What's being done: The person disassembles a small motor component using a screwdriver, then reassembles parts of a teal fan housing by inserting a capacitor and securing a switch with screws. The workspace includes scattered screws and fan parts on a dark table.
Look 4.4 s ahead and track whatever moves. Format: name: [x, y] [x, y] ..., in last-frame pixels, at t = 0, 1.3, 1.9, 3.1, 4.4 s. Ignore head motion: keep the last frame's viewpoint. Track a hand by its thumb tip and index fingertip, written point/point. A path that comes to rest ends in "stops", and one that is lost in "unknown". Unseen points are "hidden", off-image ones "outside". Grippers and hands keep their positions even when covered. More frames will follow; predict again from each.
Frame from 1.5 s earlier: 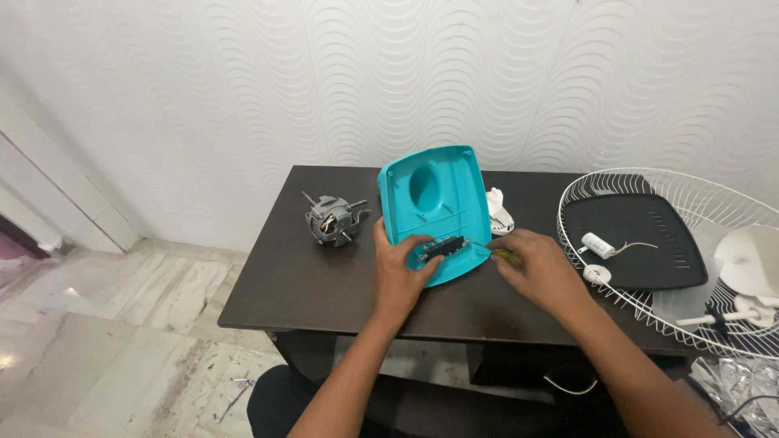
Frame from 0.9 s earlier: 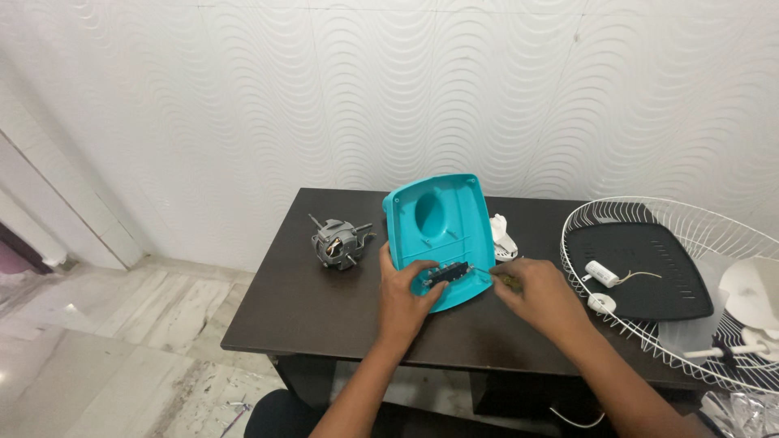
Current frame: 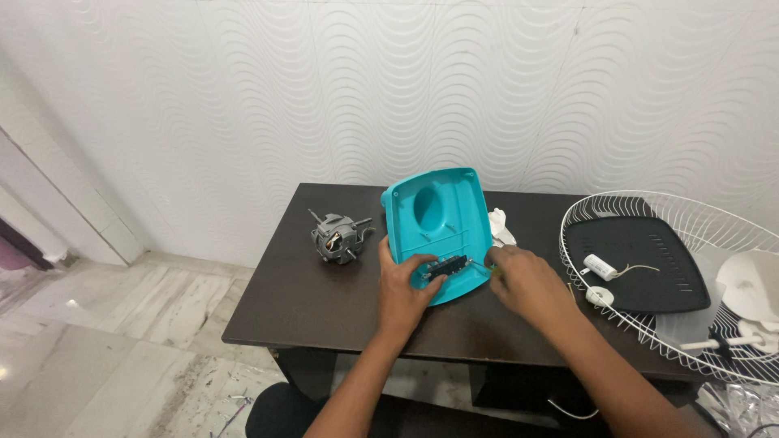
right hand: [488, 276]/[489, 265] [485, 272]/[493, 266] [491, 272]/[495, 264] [484, 269]/[504, 271] [482, 264]/[505, 269]

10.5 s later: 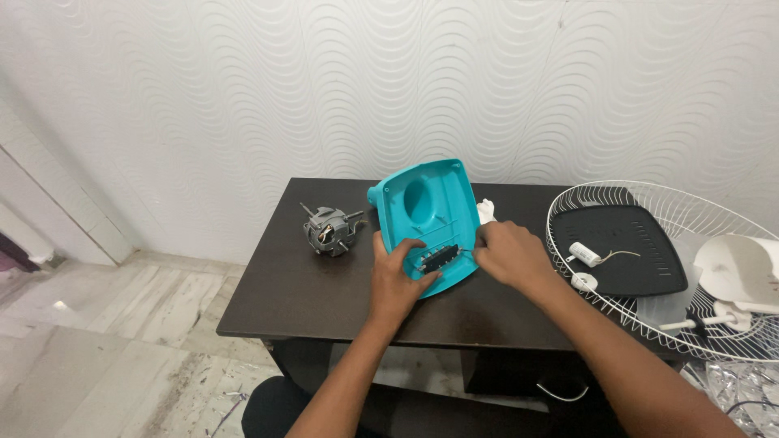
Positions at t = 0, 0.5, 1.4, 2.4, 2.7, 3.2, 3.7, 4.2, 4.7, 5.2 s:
yellow-handled screwdriver: [471, 252] [476, 253] [479, 252] [557, 235] [527, 234] [507, 237] [509, 232] [473, 274] stops
left hand: [439, 276]/[422, 246] [438, 274]/[421, 245] [435, 282]/[423, 245] [424, 277]/[415, 257] [421, 278]/[413, 257] [425, 279]/[412, 258] [411, 272]/[409, 254] [408, 272]/[405, 258] stops
right hand: [482, 253]/[481, 251] [476, 259]/[484, 250] [478, 258]/[479, 251] [551, 239]/[555, 231] [529, 243]/[527, 234] [515, 245]/[513, 240] [503, 239]/[504, 230] [458, 276]/[456, 268] stops

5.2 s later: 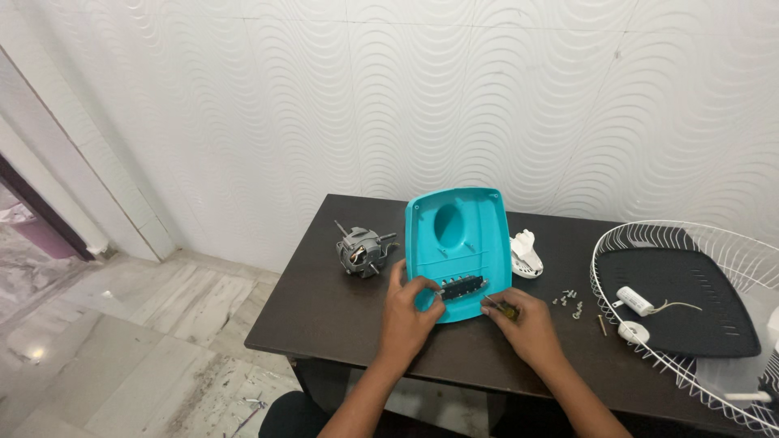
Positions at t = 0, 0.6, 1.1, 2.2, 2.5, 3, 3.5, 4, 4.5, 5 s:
yellow-handled screwdriver: [504, 309] [505, 300] [480, 300] [457, 298] [463, 297] [463, 298] [461, 300] [454, 297] stops
small metal screw: [483, 304] [482, 296] [454, 295] [438, 293] [442, 292] [440, 291] [439, 293] hidden hidden hidden
right hand: [487, 311]/[486, 302] [484, 303]/[485, 296] [457, 302]/[454, 292] [446, 299]/[444, 287] [449, 296]/[449, 286] [447, 297]/[446, 288] stops

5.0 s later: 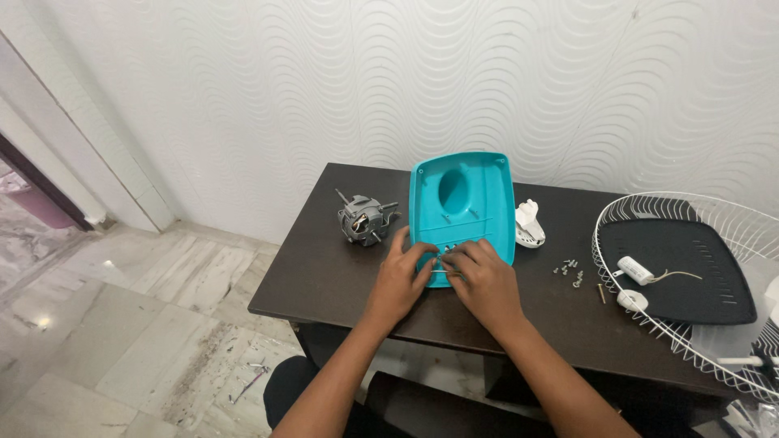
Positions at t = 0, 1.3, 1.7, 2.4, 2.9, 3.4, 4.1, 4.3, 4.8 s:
yellow-handled screwdriver: [453, 268] [473, 270] [464, 272] [463, 271] [463, 270] [462, 269] [457, 267] [456, 268] [463, 273]
right hand: [444, 270]/[447, 260] [467, 277]/[464, 266] [460, 279]/[459, 265] [457, 277]/[458, 266] [459, 276]/[460, 264] [457, 274]/[460, 265] [457, 273]/[459, 265] [458, 272]/[461, 267] [463, 278]/[463, 263]

